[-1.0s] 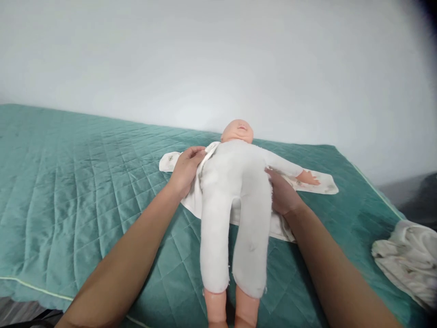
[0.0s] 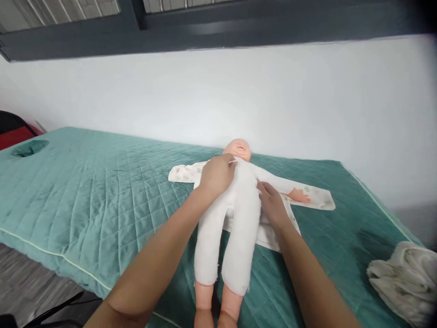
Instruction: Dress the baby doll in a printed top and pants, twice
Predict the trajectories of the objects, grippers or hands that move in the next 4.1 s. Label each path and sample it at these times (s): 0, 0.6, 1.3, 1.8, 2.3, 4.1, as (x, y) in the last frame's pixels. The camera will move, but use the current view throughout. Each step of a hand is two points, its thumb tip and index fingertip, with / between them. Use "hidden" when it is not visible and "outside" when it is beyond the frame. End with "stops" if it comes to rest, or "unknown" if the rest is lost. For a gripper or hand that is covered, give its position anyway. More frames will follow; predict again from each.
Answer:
white printed baby top: (263, 223) (220, 189) (221, 188) (220, 190) (224, 188) (221, 189)
left hand: (234, 161)/(236, 165) (193, 183)/(195, 174) (164, 179)/(169, 171) (170, 174)/(169, 170) (169, 173)/(168, 170) (198, 219)/(199, 213)
right hand: (256, 179)/(256, 192) (255, 180)/(255, 192) (259, 182)/(257, 188) (223, 156)/(225, 159) unknown

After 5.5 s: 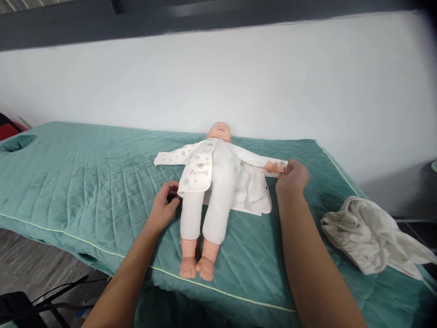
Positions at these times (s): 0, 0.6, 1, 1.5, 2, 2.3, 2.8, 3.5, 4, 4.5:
baby doll: (215, 175) (215, 175) (215, 175) (215, 175) (215, 175) (215, 175) (216, 188) (214, 190) (213, 190) (214, 164)
white printed baby top: (203, 168) (202, 167) (203, 167) (202, 167) (202, 167) (202, 167) (246, 187) (243, 186) (256, 182) (252, 184)
left hand: (179, 196)/(182, 186) (183, 195)/(188, 178) (181, 196)/(190, 184) (176, 193)/(184, 192) (174, 192)/(180, 194) (172, 190)/(178, 192) (255, 158)/(263, 149) (254, 157)/(256, 153) (247, 159)/(251, 157) (252, 161)/(249, 155)
right hand: (289, 160)/(288, 161) (299, 163)/(293, 160) (273, 167)/(280, 154) (266, 165)/(275, 155) (266, 165)/(276, 154) (266, 163)/(275, 152) (266, 162)/(273, 152) (259, 165)/(263, 167) (299, 150)/(291, 159) (277, 142)/(271, 148)

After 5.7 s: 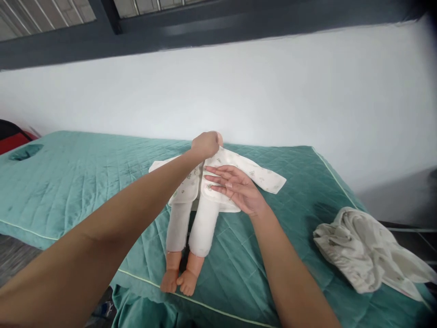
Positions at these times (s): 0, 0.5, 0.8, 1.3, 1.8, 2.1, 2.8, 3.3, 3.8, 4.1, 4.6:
left hand: (215, 145)/(217, 142) (203, 148)/(209, 145) (161, 189)/(164, 186) (149, 211)/(156, 209) (149, 211)/(157, 210) (157, 208)/(161, 207) (178, 202)/(180, 204) (174, 202)/(173, 208) stops
right hand: (225, 182)/(218, 169) (253, 167)/(250, 169) (276, 179)/(284, 180) (281, 173)/(285, 164) (277, 175)/(285, 167) (246, 182)/(251, 173) (230, 206)/(238, 196) (234, 212)/(237, 200) (221, 199)/(219, 184) (212, 199)/(202, 185) (206, 206)/(196, 195)

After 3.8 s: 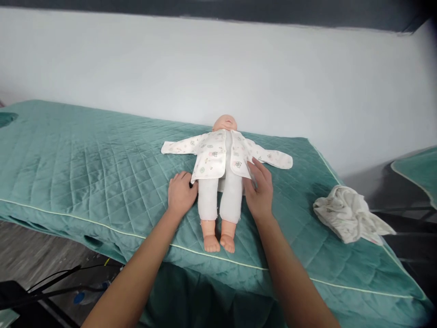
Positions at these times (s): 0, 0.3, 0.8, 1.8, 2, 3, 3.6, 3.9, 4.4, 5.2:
baby doll: (226, 173) (226, 173) (226, 173) (226, 173) (223, 176) (229, 163) stops
left hand: (195, 179)/(193, 185) (195, 179)/(193, 185) (195, 179)/(193, 185) (187, 172)/(188, 166) (196, 151)/(205, 154) (213, 135)/(220, 137) (208, 134)/(215, 135) (192, 132)/(198, 132) (174, 131)/(179, 129) (169, 133)/(172, 128)
right hand: (246, 176)/(245, 163) (239, 175)/(233, 162) (235, 181)/(225, 171) (262, 166)/(259, 168) (255, 156)/(245, 157) (256, 141)/(248, 139) (262, 142)/(255, 137) (267, 143)/(264, 139) (275, 145)/(274, 143) (293, 152)/(290, 145)

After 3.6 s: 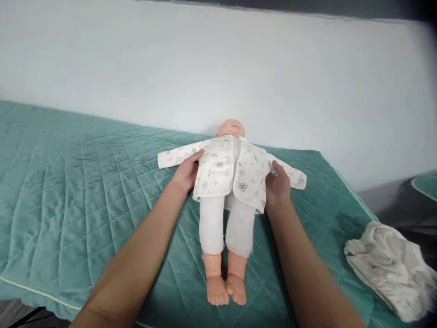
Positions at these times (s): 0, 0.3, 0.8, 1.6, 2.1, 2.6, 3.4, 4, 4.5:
left hand: (204, 150)/(212, 150) (184, 146)/(192, 146) (162, 145)/(168, 142) (155, 147)/(160, 141) (156, 148)/(157, 144) (154, 151)/(149, 147) (200, 156)/(203, 148) (194, 199)/(199, 190) (195, 199)/(195, 200)
right hand: (272, 161)/(262, 155) (278, 163)/(273, 158) (287, 165)/(285, 162) (307, 172)/(304, 164) (312, 174)/(309, 165) (318, 175)/(333, 171) (245, 172)/(249, 158) (256, 214)/(265, 193) (264, 210)/(262, 198)

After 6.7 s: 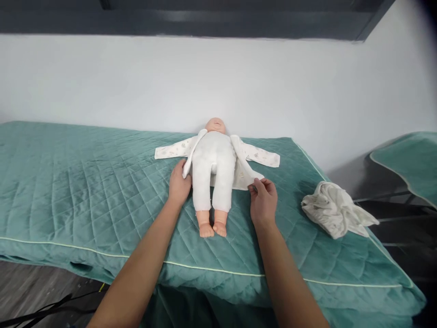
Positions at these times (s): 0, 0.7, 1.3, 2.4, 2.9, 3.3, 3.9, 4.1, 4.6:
white printed baby top: (239, 162) (239, 162) (239, 161) (241, 162) (260, 176) (260, 176) (260, 176) (260, 176) hidden
white printed baby pants: (333, 209) (333, 209) (333, 209) (333, 209) (332, 204) (305, 221) hidden hidden hidden
left hand: (188, 174)/(188, 160) (189, 170)/(189, 158) (187, 169)/(188, 160) (187, 171)/(186, 159) (179, 207)/(178, 192) (248, 259)/(253, 223) unknown
right hand: (255, 177)/(260, 182) (249, 181)/(259, 174) (246, 183)/(244, 177) (250, 188)/(253, 175) (321, 222)/(324, 208) (311, 189)/(319, 203) unknown

